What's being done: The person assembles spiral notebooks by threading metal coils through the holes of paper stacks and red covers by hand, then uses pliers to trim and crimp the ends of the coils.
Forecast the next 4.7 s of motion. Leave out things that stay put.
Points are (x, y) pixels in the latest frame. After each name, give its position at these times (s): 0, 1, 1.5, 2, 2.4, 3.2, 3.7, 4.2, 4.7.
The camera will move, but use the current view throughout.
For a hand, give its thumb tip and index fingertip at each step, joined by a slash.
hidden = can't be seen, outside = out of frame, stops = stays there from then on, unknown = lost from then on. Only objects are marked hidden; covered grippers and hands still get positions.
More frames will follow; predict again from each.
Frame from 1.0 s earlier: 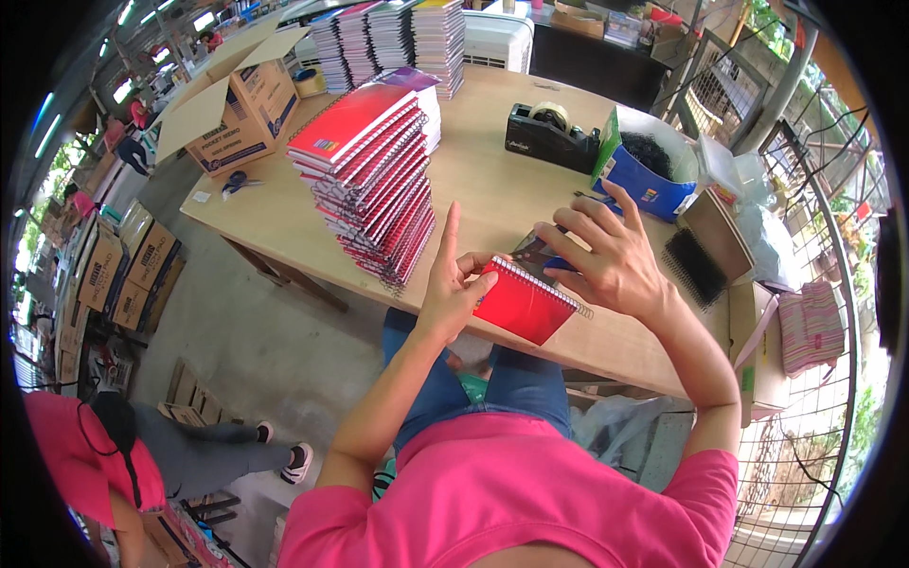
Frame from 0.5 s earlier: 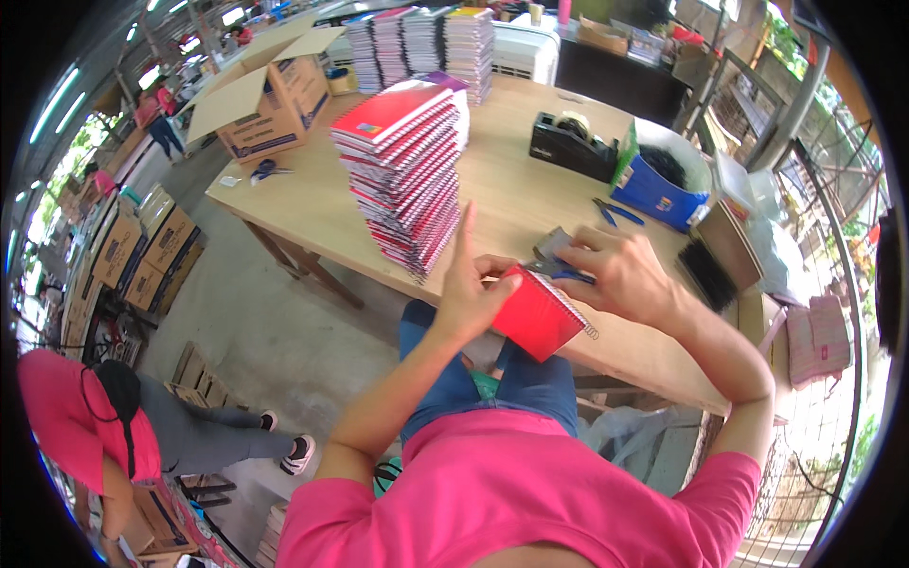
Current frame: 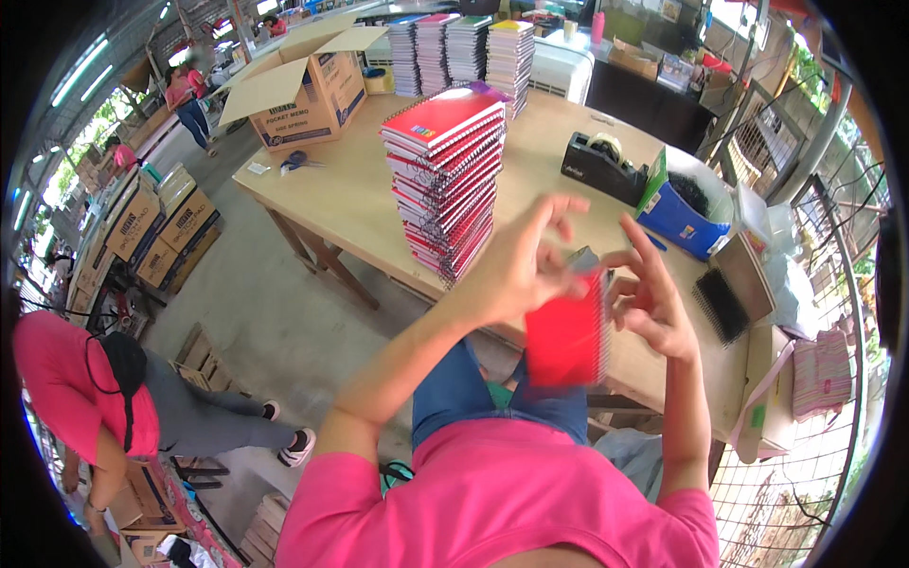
red spiral notebook: (565, 329) (471, 122) (496, 138) (519, 138) (526, 124) (502, 87) stops
stack of red spiral notebooks: (447, 187) (460, 187) (489, 200) (502, 190) (513, 171) (498, 149) stops
blue-handled pliers: (619, 305) (656, 329) (656, 329) (656, 329) (656, 329) (656, 329) (656, 329) (648, 325) (504, 290)
left hand: (576, 293)/(581, 211) (422, 75)/(464, 112) (431, 192)/(457, 205) (461, 193)/(480, 206) (479, 173)/(496, 191) (722, 328)/(764, 335) (592, 506)/(637, 554) (478, 323)/(487, 312) (466, 256)/(439, 228)
right hand: (616, 322)/(617, 228) (520, 98)/(544, 103) (523, 221)/(533, 210) (526, 208)/(534, 194) (530, 192)/(549, 194) (549, 267)/(539, 268) (600, 306)/(621, 266) (647, 332)/(658, 301) (506, 299)/(519, 262)

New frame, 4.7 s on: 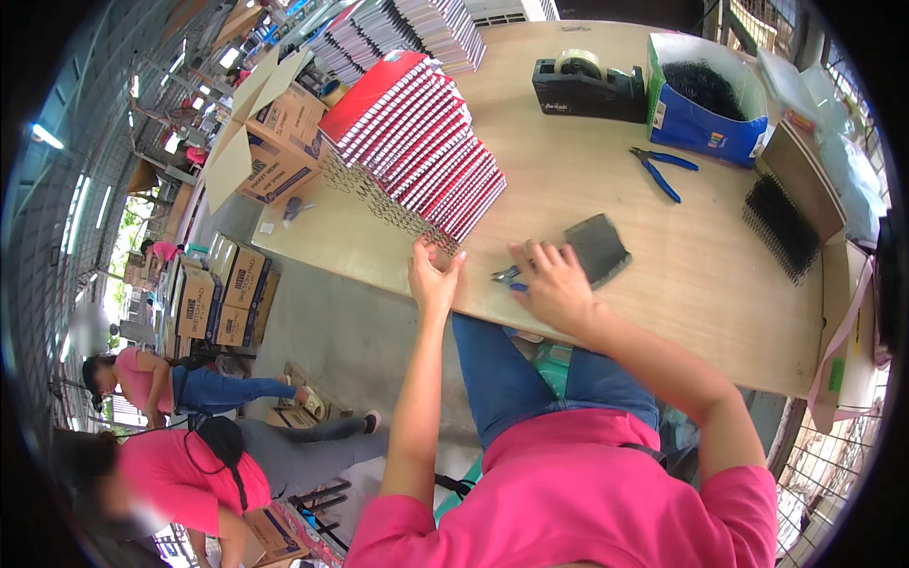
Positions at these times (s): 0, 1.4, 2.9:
blue-handled pliers: (513, 280) (485, 238) (479, 232)
left hand: (464, 255)/(427, 237) (464, 246)/(442, 231) (453, 243)/(446, 232)
right hand: (514, 293)/(515, 247) (484, 258)/(503, 227) (475, 251)/(498, 223)

